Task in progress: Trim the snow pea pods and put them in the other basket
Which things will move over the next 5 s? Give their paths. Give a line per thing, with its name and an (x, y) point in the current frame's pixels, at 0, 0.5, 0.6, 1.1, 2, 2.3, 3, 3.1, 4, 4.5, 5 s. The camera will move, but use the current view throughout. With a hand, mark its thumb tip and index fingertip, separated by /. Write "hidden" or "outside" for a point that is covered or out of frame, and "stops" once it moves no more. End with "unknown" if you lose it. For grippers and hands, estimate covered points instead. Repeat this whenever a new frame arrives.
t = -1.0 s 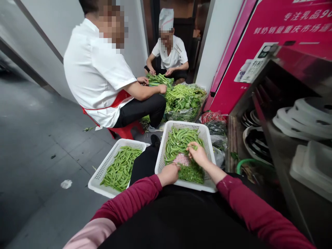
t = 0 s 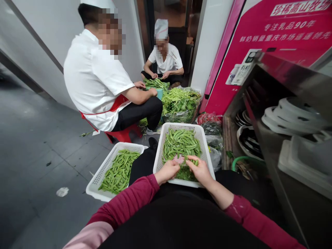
bunch of green snow pea pods: (193, 163) (196, 165) (188, 170) (192, 158) (190, 166) (194, 173) (189, 161) (192, 157) (189, 164) (194, 170) (190, 172)
left hand: (179, 167)/(178, 171) (186, 170)/(185, 173) (185, 173)/(182, 175) (176, 172)/(175, 174) (182, 167)/(181, 171) (175, 163)/(173, 165) (180, 159)/(181, 166) (178, 160)/(180, 165) (182, 167)/(182, 168) (176, 162)/(176, 165) (184, 178)/(182, 180)
right hand: (188, 160)/(186, 157) (192, 164)/(189, 157) (190, 169)/(186, 166) (187, 152)/(188, 154) (183, 160)/(186, 160) (188, 174)/(188, 173) (183, 160)/(184, 163) (185, 154)/(185, 157) (183, 159)/(186, 159) (186, 168)/(187, 168) (187, 179)/(187, 178)

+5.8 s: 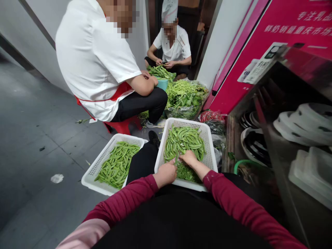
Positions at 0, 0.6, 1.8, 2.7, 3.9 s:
bunch of green snow pea pods: (186, 158) (197, 166) (200, 178) hidden (202, 183)
left hand: (176, 172)/(174, 174) (184, 167)/(186, 171) (187, 175)/(189, 172) (176, 180)/(177, 177) (170, 157)/(170, 158)
right hand: (179, 157)/(182, 157) (191, 157)/(193, 161) (195, 176)/(193, 175) (184, 155)/(181, 155) (197, 181)/(196, 177)

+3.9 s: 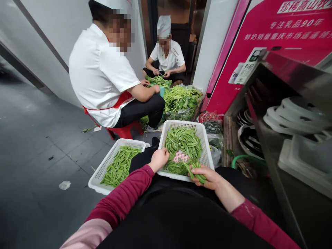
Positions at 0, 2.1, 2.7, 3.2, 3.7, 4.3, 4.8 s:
bunch of green snow pea pods: (197, 173) (193, 167) (197, 171) (200, 160) (197, 158) (197, 146) (189, 159)
left hand: (168, 153)/(169, 155) (184, 166)/(185, 170) (175, 151)/(174, 154) (178, 164)/(178, 166) (181, 162)/(182, 166) (179, 166)/(180, 168) (186, 157)/(187, 156)

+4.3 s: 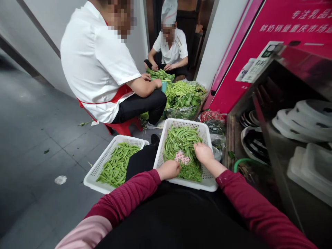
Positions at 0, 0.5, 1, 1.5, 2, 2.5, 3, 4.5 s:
bunch of green snow pea pods: (199, 147) (191, 163) (193, 171) (192, 168) (202, 169) (204, 169) (195, 171) (189, 164)
left hand: (179, 169)/(180, 171) (188, 160)/(188, 159) (181, 159)/(183, 161) (185, 167)/(185, 168) (180, 165)/(179, 167) (190, 169)/(187, 173) (189, 165)/(188, 170) (180, 162)/(178, 165)
right hand: (198, 149)/(196, 149) (187, 166)/(187, 163) (186, 169)/(188, 167) (189, 168)/(190, 164) (196, 162)/(197, 160) (199, 161)/(199, 159) (186, 169)/(187, 169) (186, 163)/(187, 162)

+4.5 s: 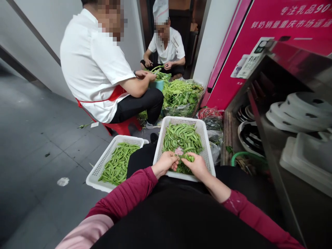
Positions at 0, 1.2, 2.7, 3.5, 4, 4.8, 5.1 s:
bunch of green snow pea pods: hidden hidden (184, 158) (186, 170) (187, 169) (190, 148) (188, 152)
left hand: (178, 158)/(177, 161) (179, 167)/(177, 169) (175, 165)/(174, 168) (181, 169)/(180, 170) (181, 168)/(184, 164) (174, 167)/(177, 164) (177, 160)/(178, 163)

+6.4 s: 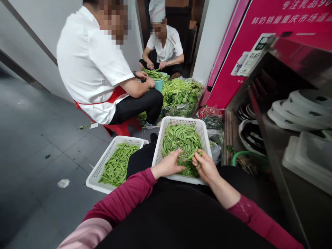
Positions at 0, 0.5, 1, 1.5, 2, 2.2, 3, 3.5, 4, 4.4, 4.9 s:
bunch of green snow pea pods: (199, 155) (186, 168) (202, 148) (187, 157) (189, 160) (188, 161) (201, 155) (188, 167) (187, 161) (186, 158) (192, 159)
left hand: (183, 168)/(184, 159) (182, 169)/(178, 175) (176, 168)/(176, 169) (176, 163)/(176, 166) (184, 159)/(183, 162) (182, 161)/(182, 162) (186, 166)/(186, 171) (180, 163)/(180, 169) (176, 168)/(174, 170) (179, 159)/(178, 159) (180, 162)/(179, 165)
right hand: (195, 153)/(196, 153) (186, 171)/(184, 173) (197, 141)/(197, 143) (188, 159)/(189, 156) (187, 162)/(189, 160) (186, 164)/(189, 163) (192, 157)/(192, 152) (188, 158)/(192, 162) (183, 153)/(182, 154) (186, 159)/(182, 156) (192, 160)/(187, 155)

